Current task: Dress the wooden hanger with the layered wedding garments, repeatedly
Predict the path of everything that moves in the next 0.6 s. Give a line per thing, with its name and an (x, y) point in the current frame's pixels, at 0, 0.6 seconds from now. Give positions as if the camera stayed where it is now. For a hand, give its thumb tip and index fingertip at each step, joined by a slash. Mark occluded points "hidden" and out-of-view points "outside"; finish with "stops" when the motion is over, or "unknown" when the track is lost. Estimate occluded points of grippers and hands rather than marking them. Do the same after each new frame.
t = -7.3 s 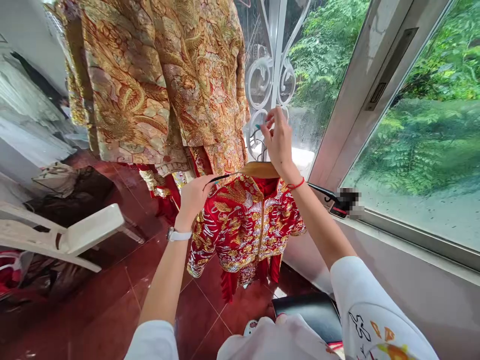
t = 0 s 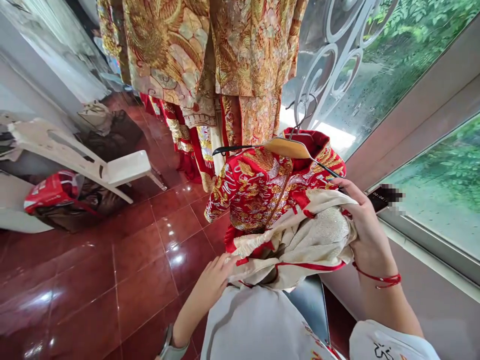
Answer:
right hand: (326, 198)/(328, 183) (334, 189)/(338, 171)

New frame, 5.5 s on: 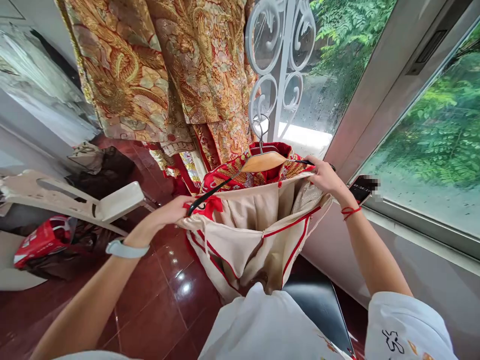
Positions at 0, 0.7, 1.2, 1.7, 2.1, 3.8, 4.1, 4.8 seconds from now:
cream embroidered skirt with red trim: (253, 232) (244, 230) (261, 234) (273, 225) (265, 222) (253, 219) (256, 221) (262, 228)
left hand: (194, 215)/(200, 214) (176, 191)/(187, 191) (223, 178)/(223, 178) (231, 180)/(230, 181) (228, 180)/(229, 179) unknown
right hand: (308, 179)/(298, 169) (304, 184)/(298, 169) (304, 189)/(299, 162) (333, 167)/(331, 148) (327, 160)/(332, 135) (261, 230)/(261, 223) (261, 235)/(261, 233) (263, 249)/(258, 246)

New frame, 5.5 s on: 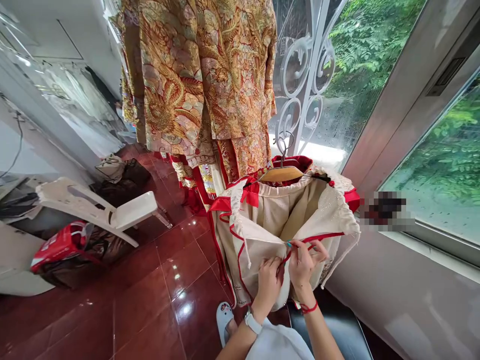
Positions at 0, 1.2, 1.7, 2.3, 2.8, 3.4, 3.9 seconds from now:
cream embroidered skirt with red trim: (279, 235) (278, 243) (269, 240) hidden hidden (255, 241) (269, 243)
left hand: (278, 266)/(285, 265) (235, 184)/(232, 197) (247, 187)/(249, 198) unknown
right hand: (293, 244)/(287, 244) (326, 178)/(332, 189) (298, 187)/(301, 194) (281, 183)/(283, 167) (267, 173)/(274, 171) (261, 167)/(273, 163) (268, 175)/(277, 159)

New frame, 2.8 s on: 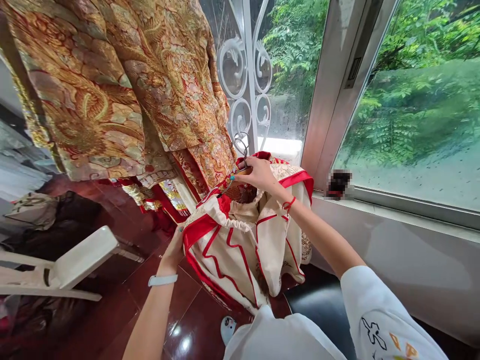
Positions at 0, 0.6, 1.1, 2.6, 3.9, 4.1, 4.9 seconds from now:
cream embroidered skirt with red trim: hidden (232, 250) (250, 246) (258, 237) (260, 237) stops
right hand: (232, 177)/(239, 173) (225, 172)/(236, 166) (233, 179)/(239, 161) (270, 240)/(269, 241) (267, 248)/(261, 247) (267, 249)/(260, 247) (276, 240)/(270, 244)

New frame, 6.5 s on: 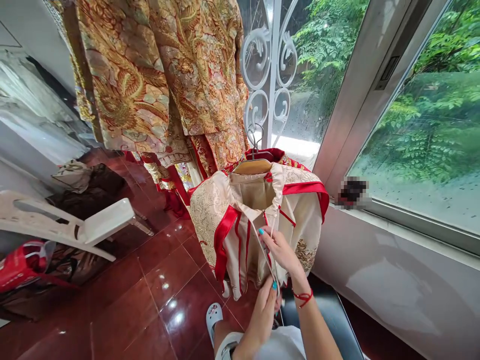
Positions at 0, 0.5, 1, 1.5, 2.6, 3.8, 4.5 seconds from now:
cream embroidered skirt with red trim: (257, 230) (256, 233) (256, 238) (258, 241) (257, 237) (241, 234) (234, 221)
left hand: (274, 281)/(278, 271) (251, 301)/(254, 296) (192, 209)/(191, 203) unknown
right hand: (261, 232)/(259, 244) (244, 205)/(244, 216) (246, 208)/(251, 216) (249, 211)/(255, 221) (246, 193)/(256, 199) (259, 197)/(265, 206) (263, 192)/(273, 206)

